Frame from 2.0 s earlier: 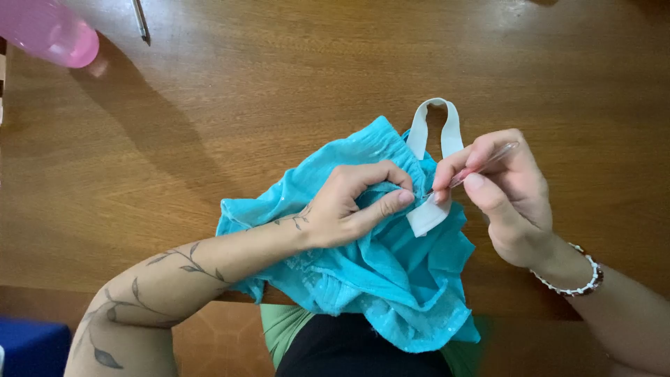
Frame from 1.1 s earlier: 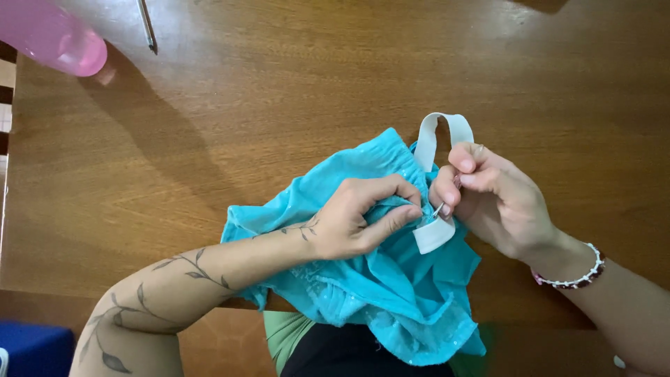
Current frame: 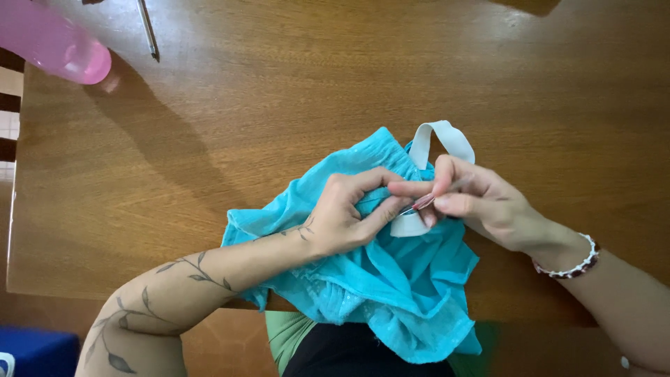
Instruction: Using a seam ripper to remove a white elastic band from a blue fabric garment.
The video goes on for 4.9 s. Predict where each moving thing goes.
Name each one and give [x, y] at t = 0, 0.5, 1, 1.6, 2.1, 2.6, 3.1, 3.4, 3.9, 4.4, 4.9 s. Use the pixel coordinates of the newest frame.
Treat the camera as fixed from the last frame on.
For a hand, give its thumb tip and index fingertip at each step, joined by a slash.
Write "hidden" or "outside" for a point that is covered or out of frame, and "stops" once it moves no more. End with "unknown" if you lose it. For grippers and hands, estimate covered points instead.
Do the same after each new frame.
blue garment with white elastic band: [379, 251] [381, 250] [374, 245] [377, 245] [374, 254] [373, 252] [379, 265] [364, 259] [368, 182] [379, 205] [394, 218]
red and clear seam ripper: [431, 197] [465, 193] [462, 204] [500, 197] [498, 206] [496, 217] [494, 228] [486, 225] [474, 222] [463, 218] [453, 196]
left hand: [403, 198]/[407, 196] [407, 199]/[407, 198] [396, 192]/[398, 195] [379, 177]/[376, 196] [410, 208]/[384, 193] [402, 189]/[411, 189] [407, 220]/[408, 194] [392, 165]/[389, 181] [339, 111]/[355, 112] [400, 214]/[386, 215] [414, 246]/[380, 236]
right hand: [441, 199]/[445, 201] [417, 239]/[440, 192] [434, 214]/[459, 217] [456, 201]/[470, 209] [559, 137]/[560, 138] [445, 234]/[445, 180] [447, 169]/[442, 166] [432, 191]/[430, 179] [368, 259]/[380, 252] [430, 201]/[431, 207] [426, 179]/[422, 176]

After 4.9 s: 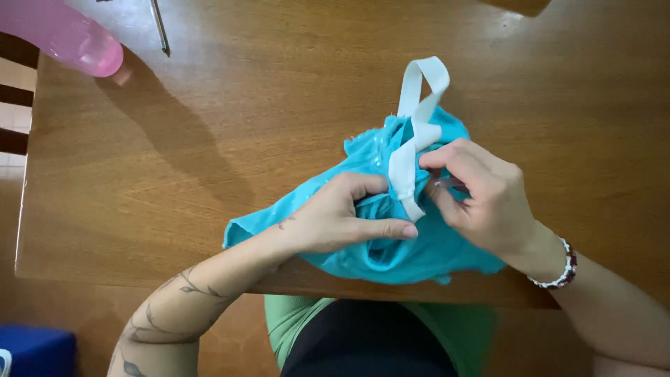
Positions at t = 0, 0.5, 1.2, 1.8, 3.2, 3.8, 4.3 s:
blue garment with white elastic band: [393, 204] [415, 195] [413, 202] [418, 201] [411, 201] stops
red and clear seam ripper: [448, 183] [536, 250] [490, 223] [486, 217] [485, 232] [483, 236] [485, 246]
left hand: [411, 229]/[380, 220] [408, 206]/[417, 184] [376, 214]/[415, 218] [371, 211]/[414, 206] [398, 231]/[402, 208] [406, 242]/[406, 219] [407, 245]/[407, 223]
right hand: [422, 168]/[419, 165] [566, 269]/[512, 242] [495, 228]/[501, 218] [490, 223]/[495, 211] [493, 236]/[496, 220] [489, 242]/[491, 227] [486, 255]/[498, 237]

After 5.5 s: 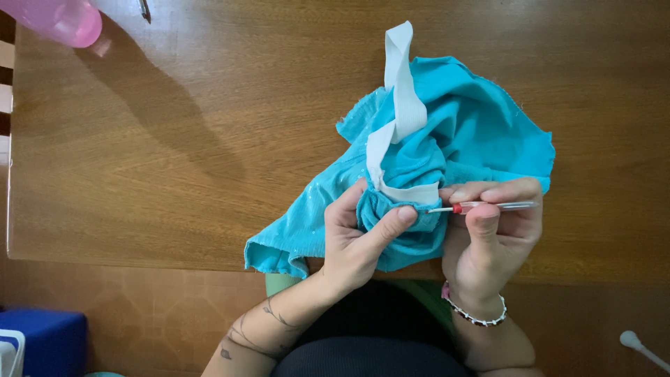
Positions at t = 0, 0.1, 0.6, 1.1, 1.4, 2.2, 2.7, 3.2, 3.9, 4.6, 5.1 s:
blue garment with white elastic band: [415, 165] [415, 166] [416, 167] [414, 169] [415, 168] [414, 172] [415, 167] [421, 170] [419, 174] [422, 179] [423, 180]
red and clear seam ripper: [482, 207] [482, 206] [461, 216] [443, 207] [438, 208] [430, 216] [487, 221] [490, 213] [488, 220] [496, 227] [505, 247]
left hand: [409, 212]/[410, 189] [410, 213]/[411, 190] [420, 222]/[401, 205] [425, 221]/[404, 225] [437, 221]/[418, 221] [429, 223]/[407, 227] [399, 207]/[378, 236] [401, 209]/[377, 237] [396, 201]/[405, 202] [388, 206]/[388, 214] [391, 213]/[386, 223]
right hand: [480, 209]/[486, 197] [483, 206]/[484, 195] [462, 219]/[467, 211] [468, 199]/[451, 200] [465, 190]/[445, 195] [459, 211]/[444, 215] [508, 239]/[502, 218] [508, 222]/[520, 209] [508, 239]/[498, 219] [513, 244]/[500, 223] [518, 271]/[516, 243]

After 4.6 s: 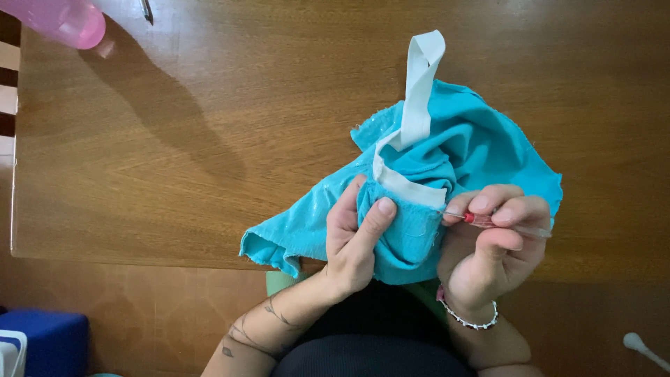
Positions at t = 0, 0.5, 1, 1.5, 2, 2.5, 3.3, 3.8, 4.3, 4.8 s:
red and clear seam ripper: [492, 222] [501, 242] [490, 233] [486, 231] [485, 220] [486, 225] [483, 229] [470, 241] [458, 237] [457, 232]
left hand: [385, 202]/[386, 211] [389, 209]/[384, 219] [395, 211]/[385, 223] [395, 213]/[385, 225] [397, 212]/[387, 224] [424, 215]/[407, 200] [405, 202]/[398, 191] [408, 204]/[401, 194] [408, 204]/[403, 199] [408, 205]/[396, 206]
right hand: [508, 238]/[496, 218] [513, 264]/[511, 238] [494, 250]/[495, 229] [491, 247]/[492, 227] [497, 235]/[490, 217] [495, 243]/[491, 223] [492, 247]/[492, 228] [460, 253]/[484, 240] [456, 244]/[482, 244] [458, 240]/[490, 243]

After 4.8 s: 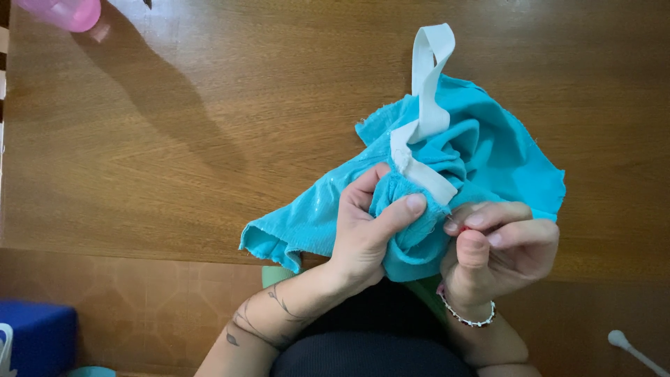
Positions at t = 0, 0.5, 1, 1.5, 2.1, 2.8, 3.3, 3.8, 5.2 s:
blue garment with white elastic band: [425, 174] [425, 172] [426, 172] [426, 172] [428, 172] [426, 173] [426, 174] [427, 174] [410, 165]
red and clear seam ripper: [466, 229] [458, 226] hidden hidden hidden [469, 224] [471, 227] [469, 225] [486, 193]
left hand: [418, 201]/[403, 202] [422, 207]/[397, 211] [426, 209]/[397, 212] [431, 216]/[396, 212] [434, 221]/[397, 218] [427, 215]/[416, 202] [430, 218]/[417, 224] [431, 218]/[408, 230] [414, 190]/[393, 220]
right hand: [468, 238]/[498, 241] [467, 236]/[499, 245] [467, 236]/[497, 242] [468, 233]/[501, 244] [470, 233]/[498, 241] [477, 227]/[498, 231] [480, 231]/[499, 233] [478, 236]/[489, 233] [463, 200]/[518, 194]

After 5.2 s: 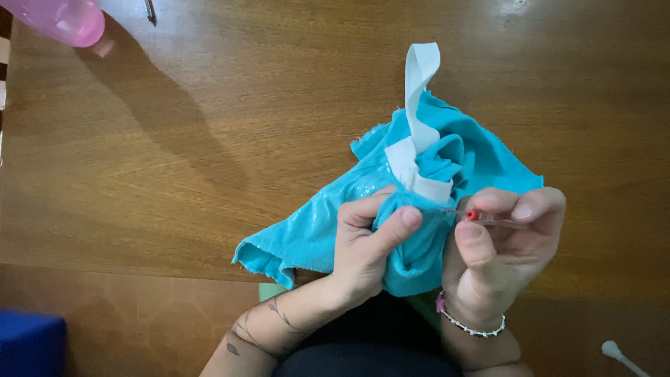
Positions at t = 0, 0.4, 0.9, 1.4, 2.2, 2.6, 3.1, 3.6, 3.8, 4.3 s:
red and clear seam ripper: [487, 218] [510, 215] [501, 220] [499, 224] [493, 226] [493, 227] [493, 228] stops
left hand: [416, 213]/[396, 242] [429, 219]/[406, 241] [414, 215]/[399, 244] [414, 217]/[407, 240] [418, 220]/[399, 248] [418, 221]/[398, 249] [426, 228]/[399, 255] [428, 231]/[401, 255] [429, 231]/[400, 255] [429, 232]/[411, 249]
right hand: [465, 224]/[518, 219] [508, 224]/[545, 197] [503, 226]/[533, 211] [497, 226]/[524, 219] [495, 229]/[519, 223] [492, 230]/[519, 225] [491, 233]/[518, 227] [496, 238]/[525, 232] stops

